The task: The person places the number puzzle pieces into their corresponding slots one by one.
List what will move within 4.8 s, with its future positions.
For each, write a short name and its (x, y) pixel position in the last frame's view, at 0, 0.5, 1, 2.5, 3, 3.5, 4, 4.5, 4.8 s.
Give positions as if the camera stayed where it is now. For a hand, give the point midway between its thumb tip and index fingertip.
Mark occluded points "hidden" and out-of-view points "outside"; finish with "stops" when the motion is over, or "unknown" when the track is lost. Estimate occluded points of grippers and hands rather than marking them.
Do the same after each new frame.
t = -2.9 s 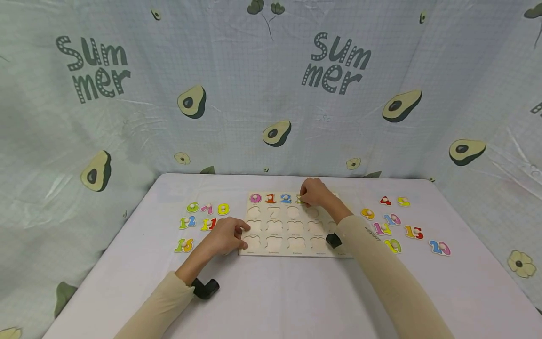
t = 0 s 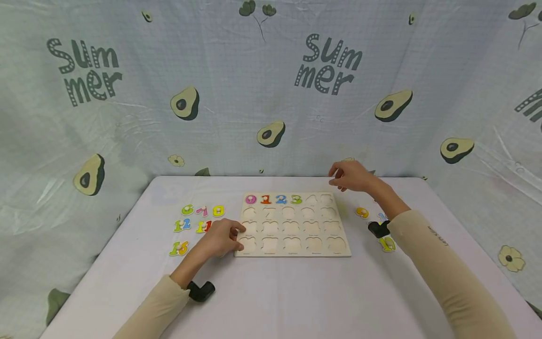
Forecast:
red number 4 puzzle piece: (379, 199) (379, 199) (379, 199) (373, 191) (352, 187) (327, 190) (312, 195) stops
right hand: (326, 181) (351, 182) (364, 187) (368, 191) (347, 187) (323, 191) (308, 195) stops

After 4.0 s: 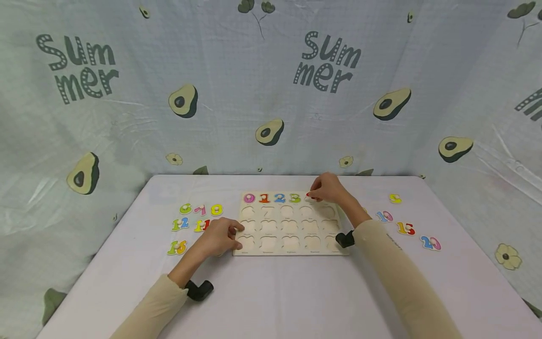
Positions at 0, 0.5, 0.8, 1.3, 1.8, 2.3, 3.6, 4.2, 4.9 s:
right hand: (306, 195) (305, 197) (305, 198) (304, 199) (304, 198) (306, 197) (387, 188) (393, 198) (388, 194)

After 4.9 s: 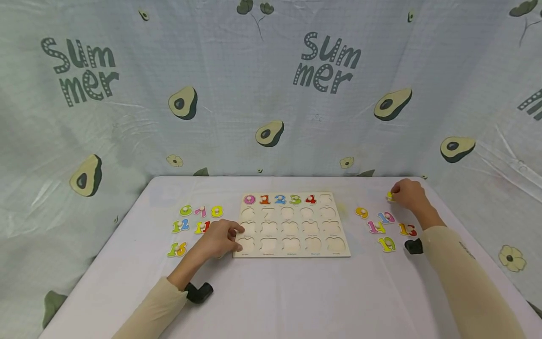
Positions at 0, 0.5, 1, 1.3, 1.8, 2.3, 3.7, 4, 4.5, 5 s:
yellow number 5 puzzle piece: (390, 197) (378, 189) (362, 182) (348, 184) (331, 191) (323, 195) stops
right hand: (389, 195) (376, 188) (358, 182) (347, 183) (329, 189) (322, 193) (321, 196) (321, 197) (321, 198) (325, 198)

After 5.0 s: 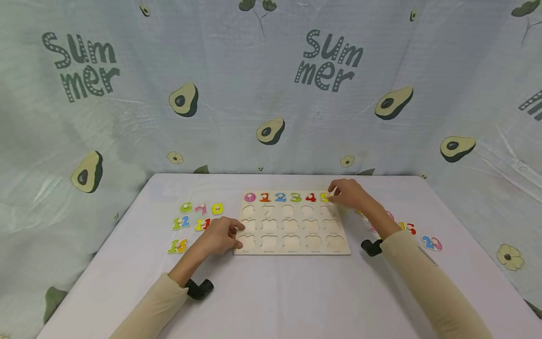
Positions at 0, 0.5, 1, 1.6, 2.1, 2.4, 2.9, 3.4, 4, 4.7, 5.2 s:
green number 6 puzzle piece: (186, 207) (186, 207) (186, 207) (186, 207) (186, 207) (186, 207) (187, 208) (186, 208) (187, 207) (204, 196) (232, 197)
left hand: (240, 238) (240, 238) (240, 238) (218, 211) (188, 198) (184, 203) (183, 206) (183, 207) (182, 206) (201, 197) (228, 198)
right hand: (325, 197) (333, 218) (336, 236) stops

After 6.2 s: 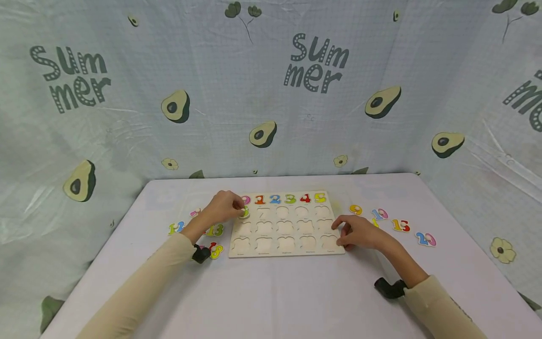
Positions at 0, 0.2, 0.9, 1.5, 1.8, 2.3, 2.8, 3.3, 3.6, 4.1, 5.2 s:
left hand: (241, 211) (240, 212) (242, 213) (241, 213) (242, 213) (242, 214) (236, 210) (219, 206) (209, 204) (197, 207) (197, 210)

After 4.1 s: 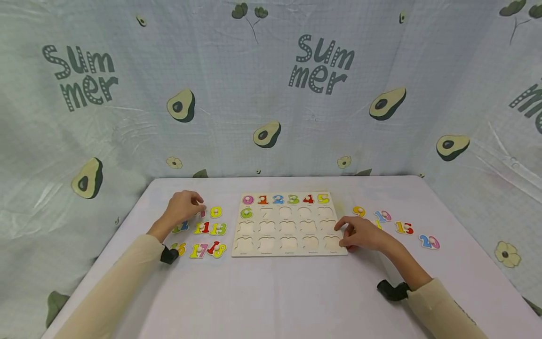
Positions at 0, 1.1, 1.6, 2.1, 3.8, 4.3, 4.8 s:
pink number 7 puzzle piece: (202, 212) (201, 213) (203, 212) (215, 204) (267, 214) stops
left hand: (201, 206) (200, 209) (201, 207) (214, 201) (266, 209) stops

